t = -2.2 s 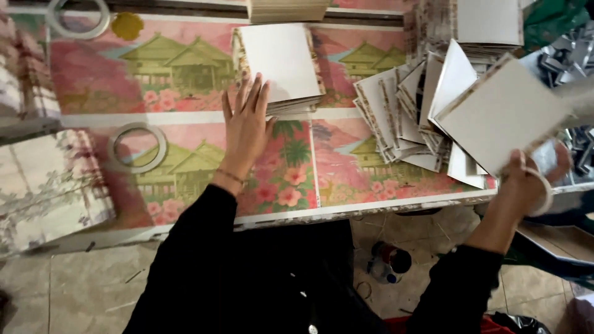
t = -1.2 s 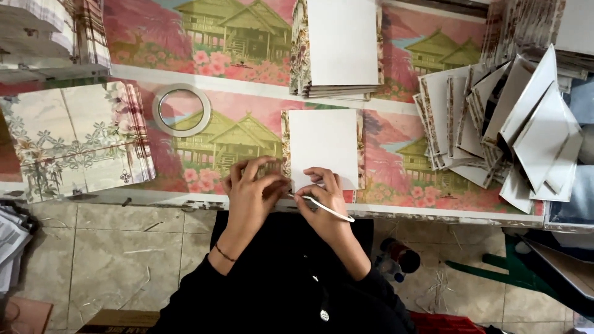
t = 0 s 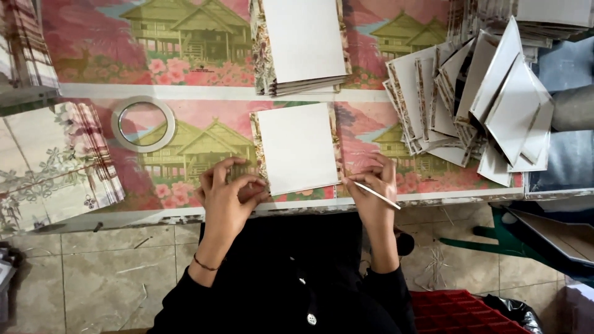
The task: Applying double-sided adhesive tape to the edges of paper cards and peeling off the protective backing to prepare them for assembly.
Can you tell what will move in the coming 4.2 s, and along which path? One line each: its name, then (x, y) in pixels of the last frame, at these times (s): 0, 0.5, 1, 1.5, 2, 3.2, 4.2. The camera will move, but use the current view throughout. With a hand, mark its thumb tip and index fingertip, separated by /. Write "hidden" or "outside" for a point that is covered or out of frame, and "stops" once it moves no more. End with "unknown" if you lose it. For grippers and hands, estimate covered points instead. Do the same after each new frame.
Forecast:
white card with floral edges: (296, 148) (296, 150) (273, 153) (267, 148) (267, 146) (270, 150) (266, 170)
thin white roll of double-sided tape: (376, 194) (345, 215) (300, 229) (304, 230) (307, 214) (362, 160) (308, 232)
left hand: (267, 193)/(258, 187) (252, 168)/(243, 156) (272, 204)/(265, 171) (268, 199)/(255, 183) (267, 203)/(251, 182) (273, 204)/(255, 187) (275, 215)/(263, 199)
right hand: (343, 178)/(351, 176) (314, 203)/(319, 202) (267, 222)/(275, 216) (271, 213)/(271, 205) (273, 198)/(278, 197) (330, 149)/(335, 146) (280, 228)/(285, 228)

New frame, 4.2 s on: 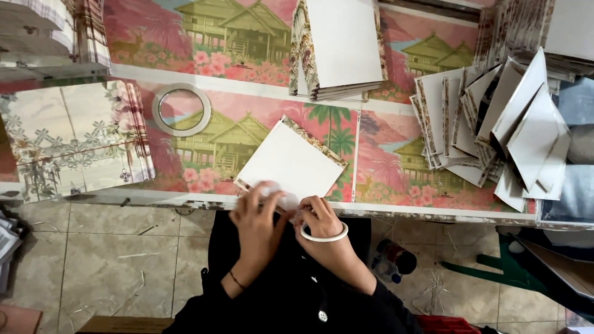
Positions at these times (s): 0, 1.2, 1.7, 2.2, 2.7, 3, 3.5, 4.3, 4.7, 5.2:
white card with floral edges: (291, 167) (318, 148) (317, 145) (316, 147) (316, 148) (310, 149) (304, 146) stops
thin white roll of double-sided tape: (324, 231) (327, 214) (327, 203) (392, 193) (388, 192) (357, 213) (312, 212) (324, 205) (336, 203) (383, 182)
left hand: (294, 211)/(284, 194) (284, 190)/(286, 168) (286, 193)/(281, 183) (287, 192)/(278, 183) (287, 193)/(278, 179) (256, 169)/(242, 146) (279, 184)/(273, 177) (284, 199)/(274, 180) (284, 199)/(276, 182) (286, 199)/(276, 185)
right hand: (298, 225)/(303, 225) (296, 191)/(302, 192) (296, 187)/(302, 187) (356, 179)/(363, 178) (360, 178)/(367, 177) (332, 200)/(335, 199) (282, 199)/(285, 192) (295, 192)/(301, 192) (305, 190)/(311, 185) (350, 172)/(356, 170)

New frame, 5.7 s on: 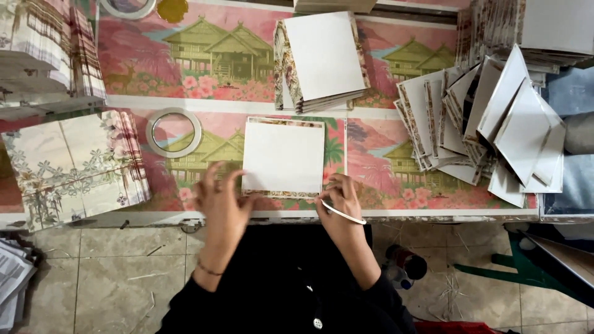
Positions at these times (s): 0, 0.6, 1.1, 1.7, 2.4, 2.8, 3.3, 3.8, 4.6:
white card with floral edges: (284, 158) (282, 157) (288, 168) (532, 156) (516, 128) (511, 129) stops
white card with floral edges: (324, 56) (324, 56) (324, 56) (324, 56) (313, 77) (296, 140) (297, 157) stops
thin white roll of double-sided tape: (343, 212) (356, 219) (367, 246) (568, 246) (545, 195) (471, 208) (341, 230) (328, 215) (314, 212)
left hand: (258, 194)/(246, 177) (317, 199)/(305, 173) (318, 211)/(309, 173) (325, 166)/(315, 129) (294, 120)/(299, 103) (274, 187)/(281, 170) (275, 198)/(273, 182) (275, 193)/(268, 187) (274, 200)/(268, 196)
right hand: (318, 200)/(323, 198) (329, 199)/(332, 198) (341, 226)/(343, 221) (544, 204)/(591, 207) (525, 158)/(554, 152) (456, 168)/(471, 157) (304, 209)/(305, 204) (297, 202)/(297, 197) (283, 204)/(286, 201)

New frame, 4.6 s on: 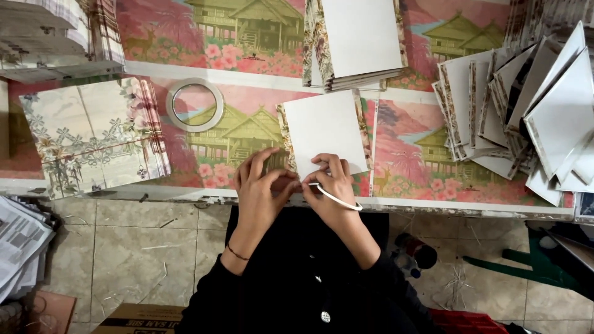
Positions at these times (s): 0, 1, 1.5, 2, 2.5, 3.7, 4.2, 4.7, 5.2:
white card with floral edges: (324, 136) (328, 138) (323, 148) (310, 138) (309, 140) (313, 140) (312, 141) (310, 162) (329, 158)
thin white roll of double-sided tape: (338, 198) (407, 181) (354, 219) (336, 217) (342, 209) (406, 160) (397, 161) (368, 212) (361, 215)
left hand: (297, 183)/(291, 179) (301, 184)/(288, 179) (285, 177)/(278, 160) (299, 181)/(294, 173) (301, 194)/(294, 173) (305, 196)/(295, 176) (305, 197)/(296, 178) (265, 197)/(269, 180) (276, 164)/(272, 148)
right hand: (305, 187)/(309, 185) (378, 169)/(385, 166) (327, 206)/(330, 206) (295, 206)/(302, 175) (308, 192)/(313, 190) (371, 152)/(377, 148) (368, 153)/(373, 150) (343, 205)/(342, 201) (333, 207)/(334, 208)

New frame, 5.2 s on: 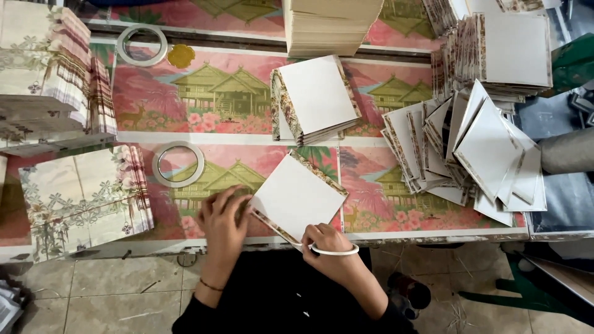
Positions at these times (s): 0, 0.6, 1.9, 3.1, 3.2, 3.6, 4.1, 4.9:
white card with floral edges: (299, 199) (306, 189) (306, 186) (293, 192) (291, 190) (285, 182) stops
thin white roll of double-sided tape: (333, 249) (363, 242) (362, 246) (320, 258) (315, 256) (310, 253) (315, 248) (314, 230)
left hand: (253, 209)/(248, 195) (284, 221)/(273, 207) (279, 214)/(273, 202) (282, 242)/(277, 219) (281, 242)/(277, 223) (269, 216)/(262, 208) (268, 227)/(261, 209) (275, 232)/(264, 211)
right hand: (307, 244)/(308, 244) (332, 228)/(333, 228) (331, 230)/(338, 230) (292, 245)/(297, 245) (286, 246)/(291, 243) (277, 240)/(275, 221) (286, 230)/(285, 227) (281, 227)/(289, 221)

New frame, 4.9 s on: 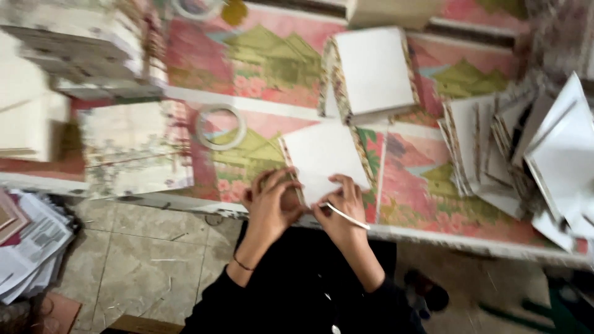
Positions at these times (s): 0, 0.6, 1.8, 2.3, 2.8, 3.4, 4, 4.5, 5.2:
white card with floral edges: (326, 162) (324, 165) (325, 164) (325, 165) (309, 174) (315, 165) stops
thin white roll of double-sided tape: (347, 216) (348, 213) (412, 198) (404, 195) (362, 228) (323, 230) (332, 237) (333, 227) (338, 225)
left hand: (307, 211)/(299, 189) (310, 212)/(298, 195) (306, 212)/(295, 192) (308, 213)/(298, 193) (268, 200)/(262, 174) (292, 199)/(291, 196) (296, 213)/(288, 196) stops
right hand: (313, 207)/(322, 203) (315, 207)/(321, 206) (378, 185)/(389, 184) (376, 184)/(383, 183) (333, 224)/(339, 218) (296, 214)/(300, 212) (301, 217)/(305, 215) (302, 211)/(308, 210) (306, 205)/(311, 205)

